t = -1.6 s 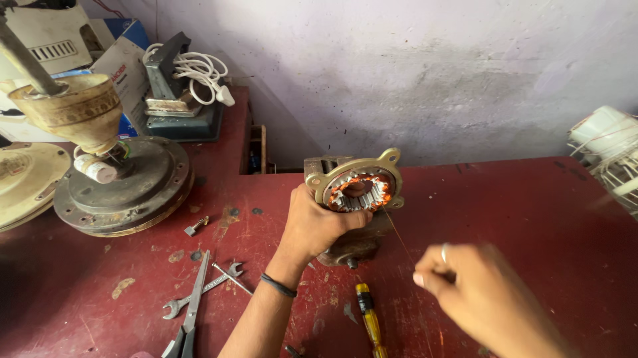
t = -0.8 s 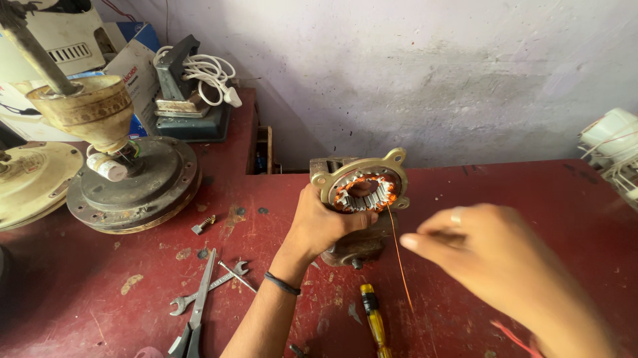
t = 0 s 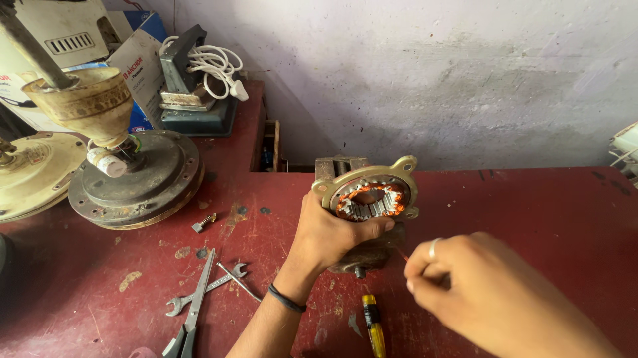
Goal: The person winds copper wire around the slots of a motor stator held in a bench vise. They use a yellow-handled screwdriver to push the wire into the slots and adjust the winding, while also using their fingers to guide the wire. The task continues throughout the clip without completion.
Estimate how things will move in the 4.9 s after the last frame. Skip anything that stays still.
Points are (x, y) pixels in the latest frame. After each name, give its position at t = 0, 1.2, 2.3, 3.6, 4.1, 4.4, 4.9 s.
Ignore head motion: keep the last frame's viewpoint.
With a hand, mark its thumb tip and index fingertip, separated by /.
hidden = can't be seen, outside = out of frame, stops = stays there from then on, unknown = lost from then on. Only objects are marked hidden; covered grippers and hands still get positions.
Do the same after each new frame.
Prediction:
copper wire strand: (405, 258) (402, 243) (394, 247) (404, 252) (412, 256) stops
left hand: (391, 226)/(382, 179) (380, 219)/(379, 179) (383, 227)/(382, 192) (385, 225)/(384, 182) (386, 228)/(384, 185) (386, 226)/(385, 180) (385, 225)/(386, 186)
right hand: (411, 285)/(411, 278) (403, 250)/(403, 243) (389, 244)/(396, 232) (396, 225)/(413, 223) (393, 217)/(408, 187) (396, 218)/(409, 187) (392, 217)/(399, 179)

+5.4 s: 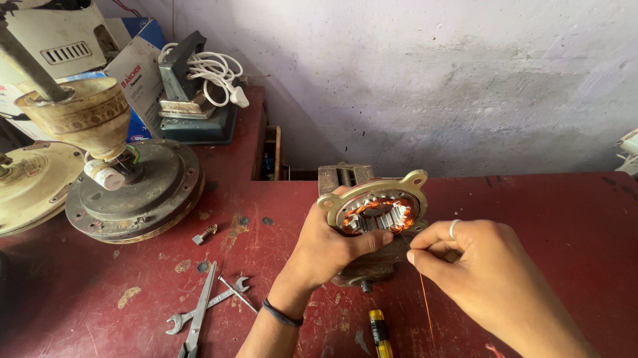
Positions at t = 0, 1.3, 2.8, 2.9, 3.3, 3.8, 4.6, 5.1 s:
copper wire strand: (420, 272) (412, 279) (427, 281) (425, 281) (423, 287) (422, 293) (420, 288) (411, 285)
right hand: (408, 255)/(407, 249) (405, 250)/(402, 239) (399, 234)/(399, 201) (399, 234)/(401, 202) (400, 234)/(405, 190) (398, 234)/(401, 195) (403, 238)/(402, 191) (399, 230)/(398, 193)

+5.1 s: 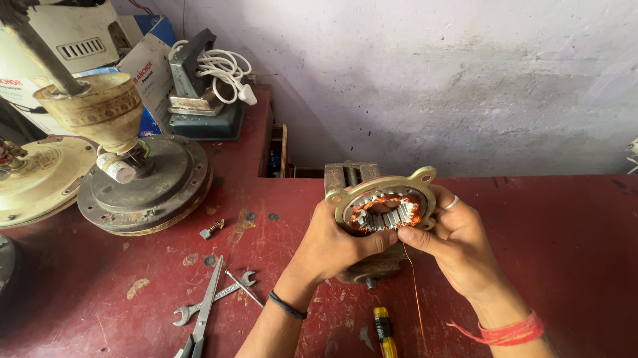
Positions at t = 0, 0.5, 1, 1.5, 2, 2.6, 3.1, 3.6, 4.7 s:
yellow-handled screwdriver: (387, 340) (387, 340) (387, 340) (387, 340) (387, 340) (387, 340) (387, 340) (384, 336) (492, 149)
copper wire strand: (415, 283) (427, 281) (428, 285) (427, 286) (427, 287) (421, 284) (422, 281) (421, 283) (422, 287)
right hand: (404, 229)/(404, 191) (410, 232)/(412, 193) (415, 228)/(423, 193) (416, 232)/(421, 195) (415, 248)/(414, 191) (411, 231)/(414, 191) (443, 219)/(430, 202) (374, 342)/(404, 345) (506, 136)/(499, 141)

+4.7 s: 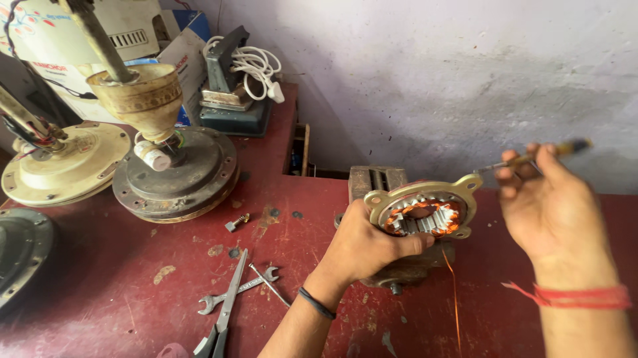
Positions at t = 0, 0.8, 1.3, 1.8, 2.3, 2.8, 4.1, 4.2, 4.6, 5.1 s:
yellow-handled screwdriver: (533, 156) (444, 124) (427, 120) (413, 121) (401, 122) (404, 117) (404, 117) (405, 121) (407, 127) (409, 139)
right hand: (546, 144)/(537, 149) (442, 143)/(433, 126) (434, 141)/(425, 116) (422, 148)/(417, 117) (413, 167)/(401, 141) (414, 166)/(405, 138) (415, 167)/(401, 144) (413, 167)/(402, 146) (413, 167)/(407, 152) (421, 165)/(407, 166)

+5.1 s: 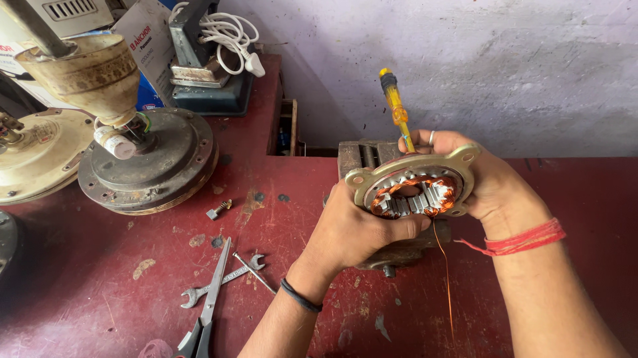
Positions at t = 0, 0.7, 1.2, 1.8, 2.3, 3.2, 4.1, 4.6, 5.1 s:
motor stator with copper windings: (412, 191) (418, 192) (434, 209) (426, 202) (406, 189) (412, 202) (414, 208) (433, 211) (418, 207)
yellow-handled screwdriver: (399, 115) (392, 110) (408, 108) (478, 96) (530, 205) (437, 241) stops
copper wire strand: (448, 278) (449, 279) (451, 280) (450, 273) (446, 270) (454, 281) (447, 296) (471, 322) (453, 303)
left hand: (425, 227)/(424, 177) (424, 231)/(416, 192) (417, 235)/(408, 179) (431, 221)/(415, 193) (411, 197)/(404, 179) (417, 208)/(411, 193) (416, 226)/(407, 211) (432, 231)/(415, 161) (413, 167)/(423, 155)
right hand: (415, 145)/(400, 146) (418, 167)/(401, 149) (417, 158)/(405, 155) (465, 114)/(454, 114) (477, 208)/(476, 207) (393, 278)/(375, 291) (382, 295)/(379, 298) (384, 286)/(386, 296) (381, 290)/(384, 306)

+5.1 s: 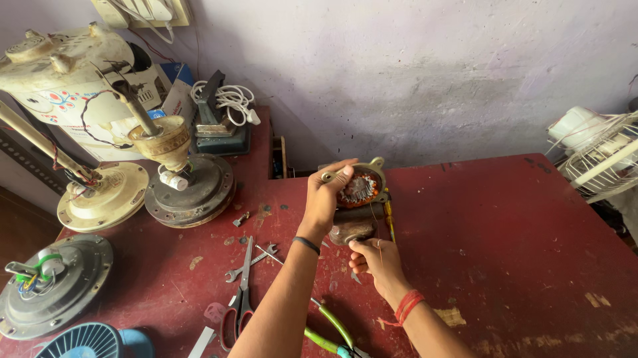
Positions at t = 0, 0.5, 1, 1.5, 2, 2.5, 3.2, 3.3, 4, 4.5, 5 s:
left hand: (349, 168)/(356, 162) (338, 172)/(350, 166) (343, 168)/(355, 165) (344, 170)/(356, 166) (346, 172)/(359, 166) (342, 163)/(356, 168) (345, 166)/(359, 171) (345, 165)/(359, 170) (346, 167)/(360, 171) (335, 166)/(352, 168) (339, 165)/(355, 169)

